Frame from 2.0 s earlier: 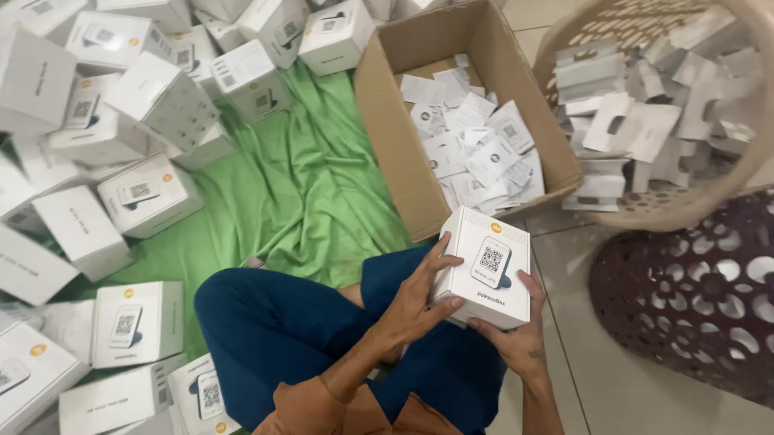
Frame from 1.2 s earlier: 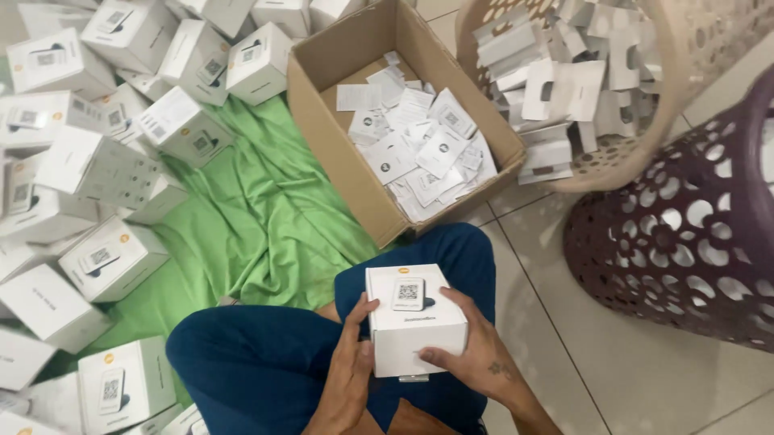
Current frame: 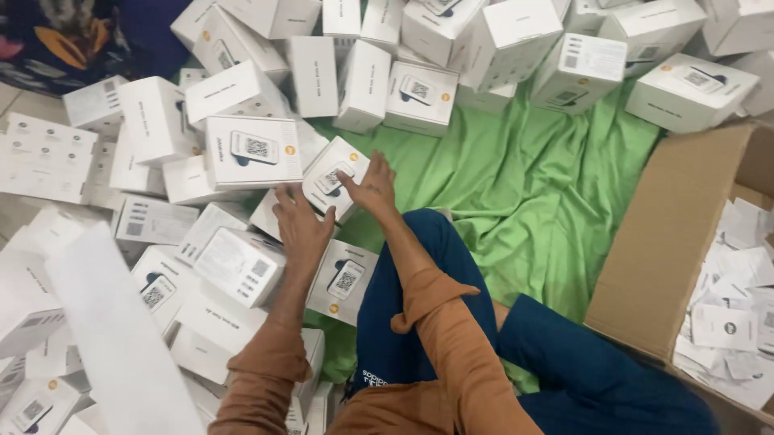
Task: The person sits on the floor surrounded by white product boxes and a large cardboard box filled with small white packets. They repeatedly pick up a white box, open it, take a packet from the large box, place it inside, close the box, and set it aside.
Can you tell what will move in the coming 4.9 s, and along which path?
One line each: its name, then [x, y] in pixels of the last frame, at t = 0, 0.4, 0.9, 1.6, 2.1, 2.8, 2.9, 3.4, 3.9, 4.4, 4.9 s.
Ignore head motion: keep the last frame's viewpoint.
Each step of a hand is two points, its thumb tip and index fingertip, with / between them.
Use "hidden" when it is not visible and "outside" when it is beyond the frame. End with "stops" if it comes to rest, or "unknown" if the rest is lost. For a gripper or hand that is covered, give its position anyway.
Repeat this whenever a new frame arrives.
white product box: [336, 178] [334, 177] [473, 201] [543, 252] [518, 243] [539, 245] [543, 245] [578, 263] [649, 380] [649, 380] [523, 253]
white cardboard insert with round hole: hidden hidden hidden hidden hidden [526, 249] [523, 248] [549, 270] outside outside hidden
folded white cardboard insert with slot: hidden hidden hidden hidden hidden hidden hidden hidden [643, 379] [643, 379] [530, 257]
left hand: [335, 218]/[302, 186] [339, 217]/[309, 194] [414, 223]/[415, 190] [502, 258]/[488, 243] [492, 289]/[498, 276] [494, 264]/[509, 227] [497, 265]/[511, 229] [543, 290]/[546, 235] outside outside [500, 250]/[521, 233]
right hand: [334, 176]/[368, 153] [350, 156]/[366, 166] [508, 232]/[519, 201] [573, 279]/[556, 264] [568, 263]/[552, 252] [527, 250]/[544, 230] [509, 268]/[539, 223] [524, 300]/[581, 257] outside outside [528, 255]/[532, 237]

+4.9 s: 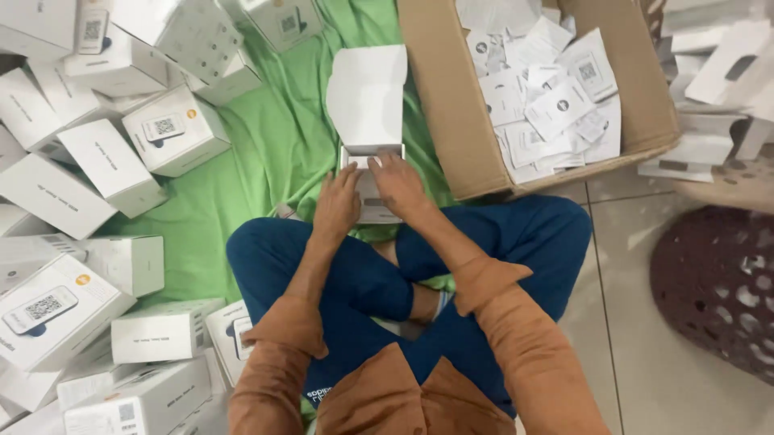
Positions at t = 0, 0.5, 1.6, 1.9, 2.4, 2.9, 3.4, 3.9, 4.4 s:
white product box: [371, 181] [379, 178] [380, 179] [377, 177] [384, 174] [374, 186] [384, 165] [392, 157] [387, 157]
folded white cardboard insert with slot: [371, 184] [474, 188] hidden hidden hidden hidden hidden hidden hidden
white leaflet packet with QR code: hidden [387, 183] hidden hidden [567, 119] [552, 152] stops
left hand: [357, 192]/[360, 165] [455, 187]/[438, 160] [367, 187]/[363, 165] [363, 184]/[361, 184] [547, 129]/[583, 84] [323, 137]/[334, 142] [364, 176]/[361, 142] [364, 172]/[355, 144] [356, 160]/[344, 120]
right hand: [382, 178]/[372, 160] [484, 193]/[501, 166] [380, 183]/[375, 161] [383, 193]/[374, 161] [567, 128]/[610, 86] [423, 105]/[404, 129] [434, 174]/[400, 146] [440, 200]/[434, 159] [426, 163]/[434, 126]

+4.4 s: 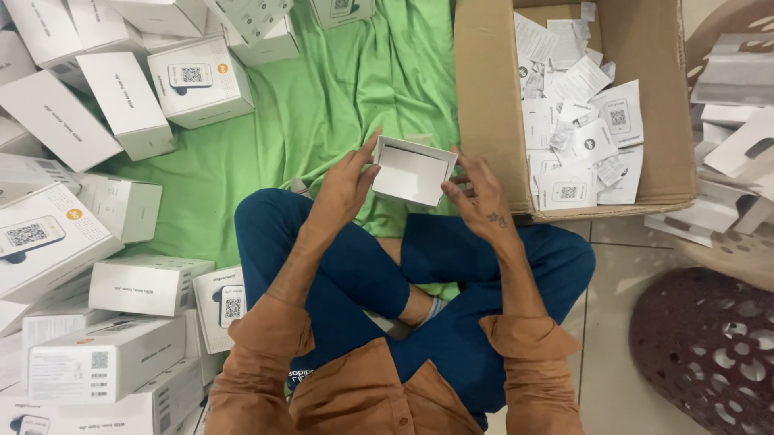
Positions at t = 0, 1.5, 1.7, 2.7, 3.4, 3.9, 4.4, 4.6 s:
white product box: [146, 285] [146, 285] [146, 285] [201, 216] [410, 182] [426, 175] [430, 159] [428, 161]
left hand: [376, 167]/[372, 125] outside [137, 139]/[128, 111] [167, 266]/[132, 222] [378, 213]/[347, 195] [383, 239]/[396, 215] [388, 214]/[393, 192] [390, 215]/[400, 185]
right hand: [445, 182]/[459, 145] [569, 81]/[679, 36] [381, 177]/[406, 117] [282, 238]/[271, 188] [459, 172]/[452, 162] [409, 260]/[404, 197] [396, 220]/[392, 183] [407, 205]/[405, 183]

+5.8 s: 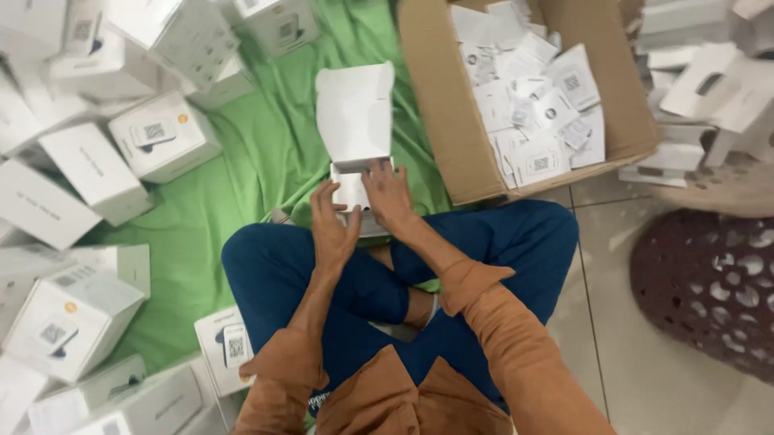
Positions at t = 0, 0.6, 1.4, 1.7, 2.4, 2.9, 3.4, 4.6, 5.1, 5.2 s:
white product box: [363, 193] [400, 222] [400, 222] [400, 222] [347, 208] [361, 197] [361, 197] [361, 197] [377, 186] [381, 165]
white cardboard insert with round hole: [358, 197] [450, 216] outside hidden hidden hidden hidden hidden hidden hidden
folded white cardboard insert with slot: hidden hidden [401, 224] [401, 224] [353, 212] [614, 192] hidden hidden hidden hidden
white leaflet packet with QR code: hidden hidden hidden hidden hidden [367, 203] [367, 203] [515, 138] [518, 168] [518, 168]
left hand: [358, 208]/[343, 184] [421, 207]/[426, 175] outside [478, 195]/[483, 174] [347, 199]/[349, 187] [587, 189]/[588, 152] [371, 135]/[369, 125] [318, 162]/[313, 153] [345, 138]/[351, 125] [347, 148]/[344, 120]
right hand: [375, 201]/[365, 173] [461, 272]/[479, 223] outside outside [459, 272]/[482, 239] [577, 211]/[597, 189] [503, 183]/[505, 168] [513, 132]/[544, 103] [409, 138]/[404, 131] [415, 144]/[415, 128]

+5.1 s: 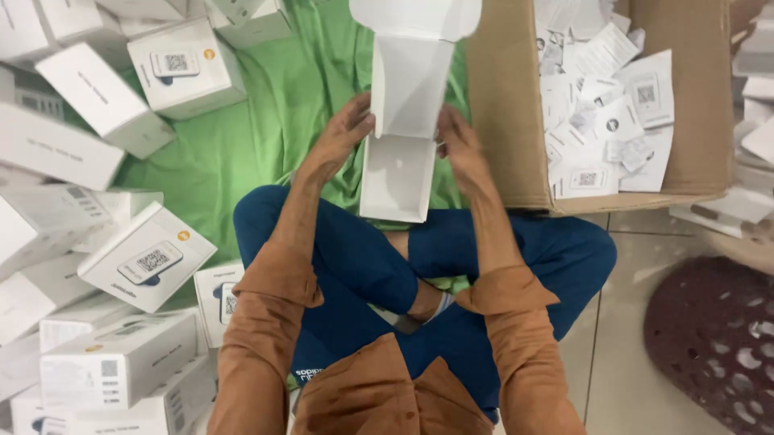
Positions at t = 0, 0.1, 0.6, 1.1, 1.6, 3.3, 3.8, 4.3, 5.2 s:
white product box: [400, 163] [407, 141] [394, 160] [398, 171] [405, 195] hidden hidden hidden hidden
left hand: [369, 109]/[376, 94] [371, 121]/[369, 88] [374, 171]/[362, 125] [364, 184]/[354, 153] [363, 196]/[359, 175] [263, 272]/[253, 257] [321, 337]/[314, 313] [245, 281]/[241, 269] [267, 255]/[269, 240]
right hand: [441, 113]/[435, 103] [447, 121]/[448, 101] [423, 174]/[423, 148] [444, 198]/[444, 150] [433, 233]/[433, 180] [549, 200]/[592, 168] unknown

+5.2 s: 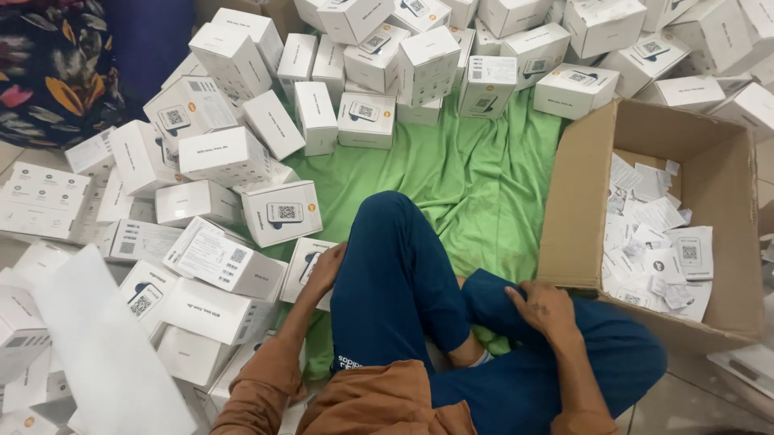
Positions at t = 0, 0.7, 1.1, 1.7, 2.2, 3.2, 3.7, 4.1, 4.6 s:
white product box: [310, 272] [310, 272] [310, 272] [310, 272] [310, 272] [325, 239] [374, 230] [457, 188] [488, 126]
left hand: [348, 247]/[350, 242] [367, 418]/[371, 395] unknown
right hand: [509, 287]/[523, 288] [554, 189]/[565, 169] [430, 138]/[434, 127] [435, 128]/[435, 118] [498, 233]/[495, 221] [411, 246]/[407, 236] [396, 238]/[399, 212] [473, 203]/[480, 181] [503, 148]/[515, 129]

